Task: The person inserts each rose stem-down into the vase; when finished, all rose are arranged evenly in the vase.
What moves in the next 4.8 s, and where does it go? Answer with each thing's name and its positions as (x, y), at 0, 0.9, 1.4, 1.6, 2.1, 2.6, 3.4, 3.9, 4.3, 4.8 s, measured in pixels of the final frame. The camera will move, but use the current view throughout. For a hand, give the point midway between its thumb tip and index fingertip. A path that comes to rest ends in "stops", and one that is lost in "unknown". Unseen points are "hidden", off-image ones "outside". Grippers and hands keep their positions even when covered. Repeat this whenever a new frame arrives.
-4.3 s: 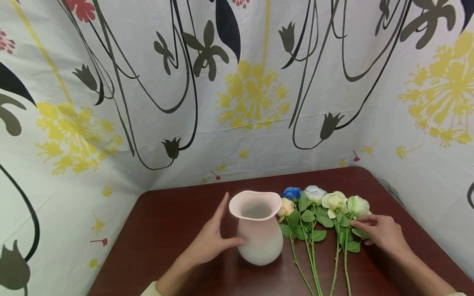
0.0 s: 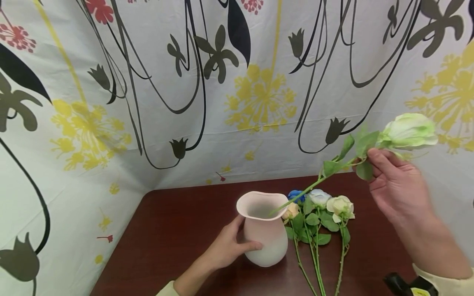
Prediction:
pale green rose: (359, 160) (305, 163) (281, 167) (272, 170) (235, 197) stops
right hand: (376, 153) (314, 160) (288, 166) (278, 171) (261, 190) (277, 181) (314, 172) (342, 186) (354, 204) (358, 214)

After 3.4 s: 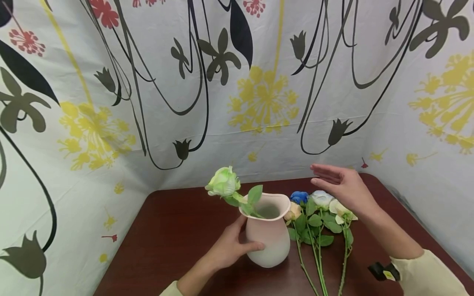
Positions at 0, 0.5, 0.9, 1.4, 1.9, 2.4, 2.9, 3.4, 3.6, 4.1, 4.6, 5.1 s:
cream rose: (346, 234) (346, 234) (346, 234) (346, 234) (346, 234) (346, 232) (346, 233) (352, 231) (357, 230) (370, 213) (379, 191) (390, 172)
right hand: (316, 173) (344, 187) (356, 205) (361, 215) (355, 227) (350, 232) (349, 234) (354, 230) (359, 226) (377, 206) (388, 186) (407, 166)

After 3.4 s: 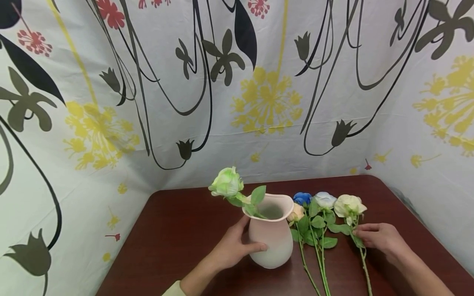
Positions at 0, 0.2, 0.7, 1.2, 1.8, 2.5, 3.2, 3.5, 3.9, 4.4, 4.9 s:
cream rose: (356, 234) (362, 232) (374, 215) (384, 192) (396, 173) (355, 167) (315, 160) (288, 172) (267, 185) (246, 201) (242, 206)
right hand: (357, 232) (362, 228) (382, 208) (393, 188) (412, 168) unknown

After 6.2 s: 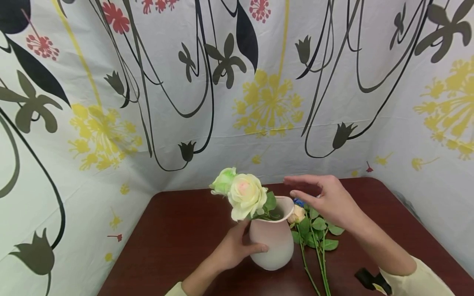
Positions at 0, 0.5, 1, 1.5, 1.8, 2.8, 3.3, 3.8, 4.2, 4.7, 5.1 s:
bluish-white rose: (324, 234) (324, 234) (324, 234) (324, 234) (324, 234) (329, 233) (334, 234) (341, 234) (348, 231) (352, 220) (354, 209)
right hand: (291, 187) (318, 178) (336, 189) (334, 210) (334, 218) (334, 227) (337, 229) (343, 227) (350, 220) (357, 208) (357, 194)

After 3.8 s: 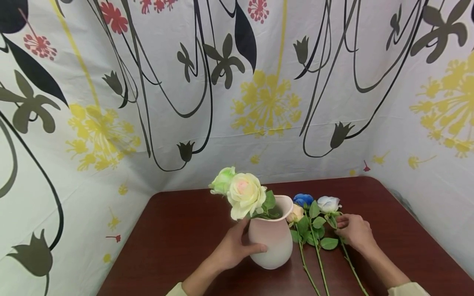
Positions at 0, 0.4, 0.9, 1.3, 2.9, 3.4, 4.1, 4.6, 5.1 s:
bluish-white rose: (339, 233) (346, 230) (350, 218) (352, 208) hidden hidden (327, 147) (293, 167) (270, 180)
right hand: (341, 225) (348, 219) (355, 207) (355, 193) unknown

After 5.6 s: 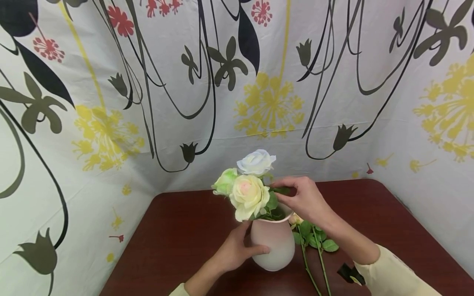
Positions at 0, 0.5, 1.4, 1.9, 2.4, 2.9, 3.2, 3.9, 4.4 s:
right hand: (276, 192) (278, 188) (315, 178) (323, 207) (322, 227) (319, 237) (317, 240) (323, 238) (329, 234)

